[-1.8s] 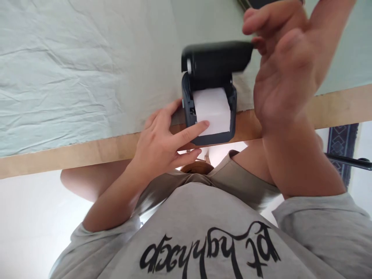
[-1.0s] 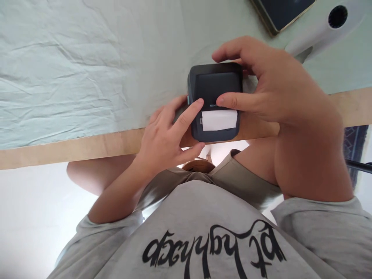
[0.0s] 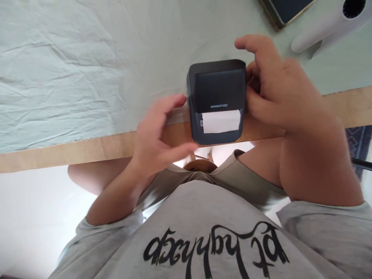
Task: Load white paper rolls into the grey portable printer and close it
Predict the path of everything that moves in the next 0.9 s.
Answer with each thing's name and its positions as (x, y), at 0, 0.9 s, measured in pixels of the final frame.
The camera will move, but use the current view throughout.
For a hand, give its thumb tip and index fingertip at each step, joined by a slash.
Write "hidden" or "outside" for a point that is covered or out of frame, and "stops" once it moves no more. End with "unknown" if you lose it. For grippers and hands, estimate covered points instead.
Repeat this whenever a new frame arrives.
left hand: (194, 143)/(181, 96) (130, 105)/(144, 122)

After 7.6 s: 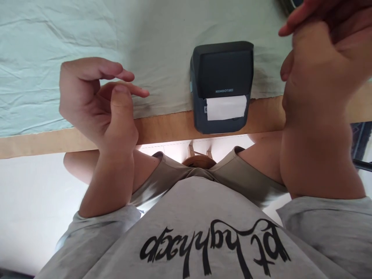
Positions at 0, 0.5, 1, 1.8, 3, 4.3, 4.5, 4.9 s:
grey portable printer: (222, 88) (222, 88) (222, 88) (217, 95) (217, 94) (217, 85) (217, 84) (217, 81)
white paper roll with narrow core: (226, 107) (226, 107) (226, 107) (226, 107) (226, 107) (323, 13) (298, 44) (272, 38)
left hand: (118, 87)/(121, 67) (123, 91)/(143, 96) (169, 107)/(175, 95) (198, 130)/(198, 77) (206, 130)/(195, 75) (200, 130)/(193, 78) (200, 130)/(195, 78) (201, 130)/(196, 77)

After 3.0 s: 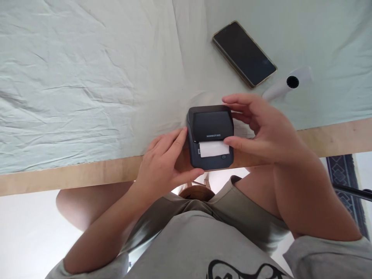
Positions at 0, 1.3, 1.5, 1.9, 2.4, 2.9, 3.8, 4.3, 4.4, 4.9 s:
grey portable printer: (210, 137) (210, 129) (209, 128) (210, 127) stops
white paper roll with narrow core: (213, 148) (274, 93) (265, 107) (247, 100) (251, 101) stops
white paper roll with wide black core: (283, 88) (283, 88) (283, 88) (283, 88) (289, 83) (281, 88) (281, 86) (241, 113) (217, 120) (210, 126)
right hand: (223, 139)/(222, 106) (253, 105)/(258, 94) (237, 110)/(254, 110) (239, 112)/(248, 90) (274, 93)/(291, 67) (274, 101)/(274, 75) (266, 101)/(272, 74) (224, 129)/(223, 104) (223, 128)/(217, 109) (218, 124)/(214, 133)

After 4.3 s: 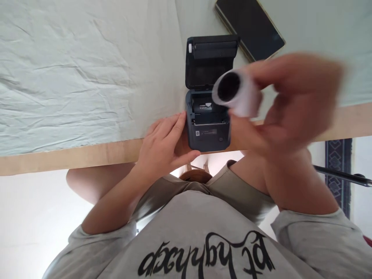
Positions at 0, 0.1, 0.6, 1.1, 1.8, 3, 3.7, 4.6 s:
grey portable printer: (208, 110) (208, 112) (208, 110) (209, 109) (209, 117) (209, 118) (208, 116) (207, 119)
white paper roll with wide black core: (237, 92) (214, 100) (206, 107) (211, 119) (212, 132) stops
left hand: (198, 151)/(190, 111) (198, 152)/(189, 112) (199, 151)/(190, 112) (196, 152)/(203, 130) (195, 150)/(198, 123) (199, 152)/(188, 111) stops
right hand: (219, 110)/(219, 83) (219, 109)/(213, 89) (215, 105)/(210, 115) (227, 102)/(223, 75) (225, 102)/(245, 127) (218, 98)/(235, 130) (225, 92)/(237, 123) (216, 101)/(239, 128)

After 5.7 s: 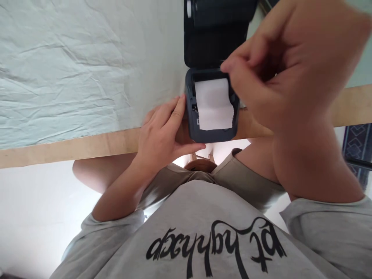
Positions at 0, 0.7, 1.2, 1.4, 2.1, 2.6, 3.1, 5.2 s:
grey portable printer: (213, 93) (212, 91) (212, 92) (213, 92) (212, 91) (212, 91) (212, 92) (197, 87)
white paper roll with narrow core: (270, 48) (270, 48) (270, 48) (270, 48) (269, 47) (257, 59) stops
white paper roll with wide black core: (213, 99) (268, 65) (312, 38) (331, 26) (343, 29) stops
left hand: (208, 148)/(191, 93) (204, 145)/(190, 94) (202, 141)/(192, 91) (201, 141)/(192, 92) (203, 142)/(191, 91) (203, 142)/(191, 94) (203, 142)/(191, 92) (205, 128)/(208, 107)

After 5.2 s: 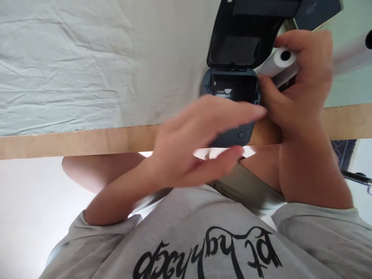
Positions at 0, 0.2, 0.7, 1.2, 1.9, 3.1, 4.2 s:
grey portable printer: (231, 89) (231, 89) (231, 89) (233, 95) (247, 93) (242, 107) (233, 104)
white paper roll with narrow core: (276, 65) (278, 64) (323, 32) (236, 83) (235, 108) (239, 125) (239, 125)
left hand: (240, 134)/(235, 111) (205, 100)/(194, 122) (205, 111)/(195, 132) (208, 119)/(208, 118) (219, 131)/(234, 124) (221, 130)/(239, 113) (223, 149)/(210, 98)

